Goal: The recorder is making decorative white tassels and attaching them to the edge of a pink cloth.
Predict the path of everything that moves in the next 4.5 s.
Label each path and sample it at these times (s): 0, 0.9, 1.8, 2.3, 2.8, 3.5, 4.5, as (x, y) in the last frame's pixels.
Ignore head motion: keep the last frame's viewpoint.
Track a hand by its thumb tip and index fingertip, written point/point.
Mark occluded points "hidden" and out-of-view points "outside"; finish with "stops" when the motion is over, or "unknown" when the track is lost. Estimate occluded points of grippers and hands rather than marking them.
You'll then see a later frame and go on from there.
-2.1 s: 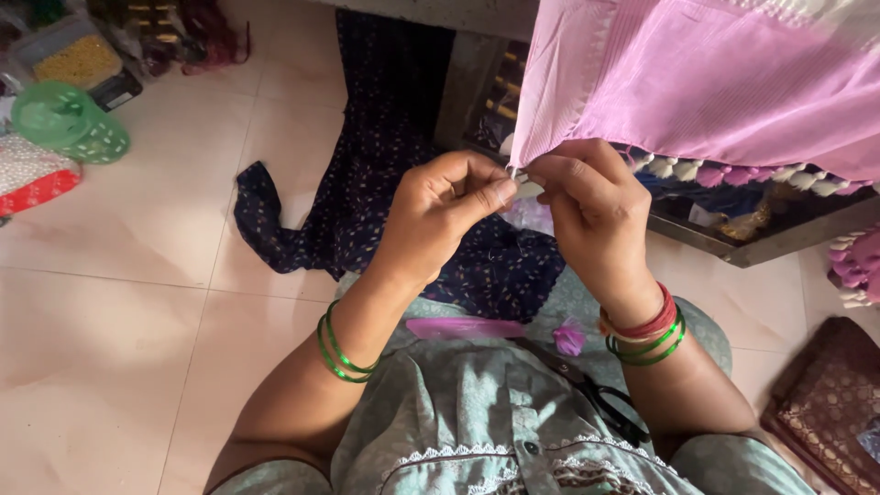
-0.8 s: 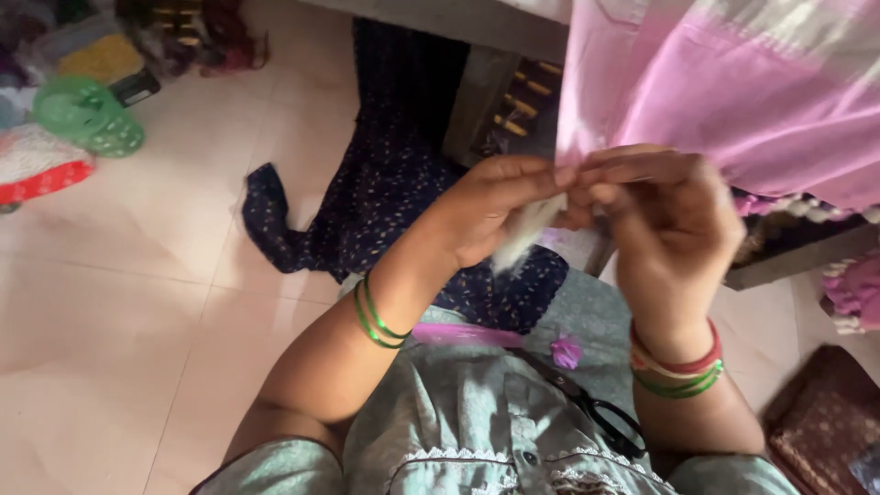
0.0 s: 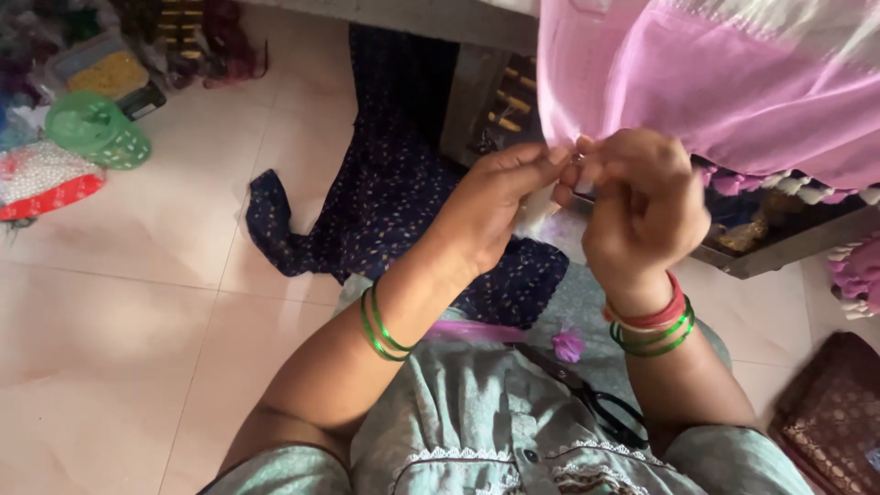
white thread tassel: (536, 209) (639, 127) (518, 194) (548, 178) (489, 172) (484, 193) (493, 172)
pink plastic comb: (470, 331) (470, 331) (470, 331) (470, 331) (463, 317) (597, 190) (613, 192)
pink cloth with tassels: (708, 85) (699, 86) (705, 97) (693, 123) (692, 152) (688, 114) (656, 94)
thin metal needle: (583, 158) (837, 72) (505, 286) hidden hidden hidden hidden
left hand: (557, 153)/(573, 181) (560, 171)/(575, 192) (517, 183)/(532, 199) (522, 160)/(523, 138) (505, 137)/(519, 141) (501, 149)/(510, 162) (510, 147)/(517, 160)
right hand: (616, 152)/(623, 163) (812, 61)/(850, 59) (560, 254)/(551, 232) (555, 167)/(543, 164) (493, 316)/(487, 307) (575, 199)/(544, 169) (571, 201)/(573, 195)

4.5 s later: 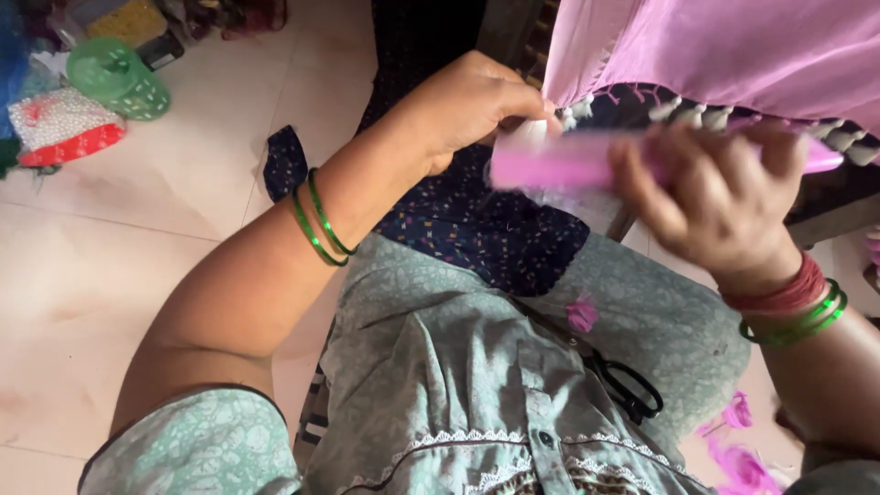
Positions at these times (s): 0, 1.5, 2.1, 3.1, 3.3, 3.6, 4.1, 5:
white thread tassel: (524, 139) (534, 161) (545, 182) (527, 186) (543, 173) (522, 163) (550, 193) (522, 180)
pink plastic comb: (663, 159) (508, 297) stops
pink cloth with tassels: (715, 58) (772, 62) (808, 54) (831, 61) (826, 58) (814, 59) (765, 73) (814, 58)
thin binding thread: hidden hidden hidden (531, 185) (581, 180) (688, 183) (526, 237) (552, 166)
left hand: (546, 112)/(551, 128) (531, 179)/(524, 166) (535, 149)/(546, 151) (541, 149)/(552, 162) (530, 136)/(544, 144) (514, 126)/(532, 132) (549, 155)/(566, 159) (527, 157)/(528, 165)
right hand: (608, 173)/(613, 164) (552, 130)/(537, 128) (569, 177)/(567, 179) (562, 221)/(547, 212) (609, 217)/(602, 210) outside (546, 222)/(579, 202) (582, 190)/(571, 191)

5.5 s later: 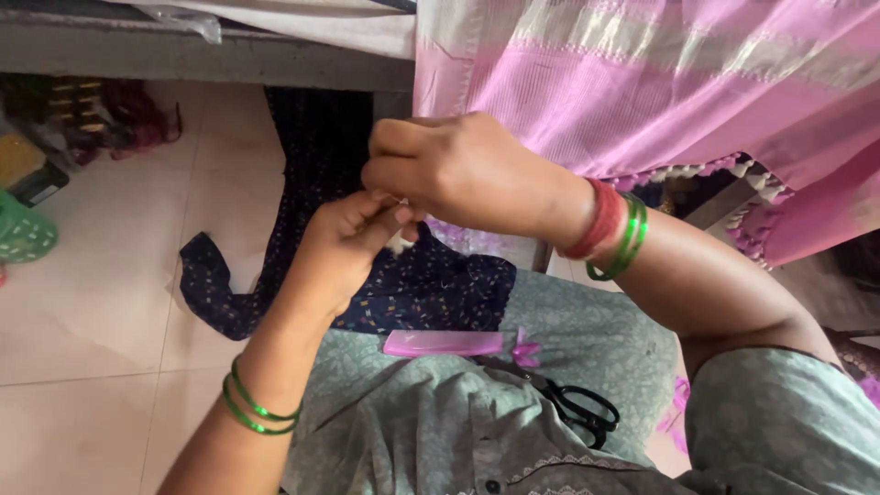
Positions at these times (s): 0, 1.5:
pink cloth with tassels: (639, 94) (581, 122)
thin binding thread: (403, 202) (429, 219)
right hand: (397, 202)/(383, 181) (459, 232)/(441, 230)

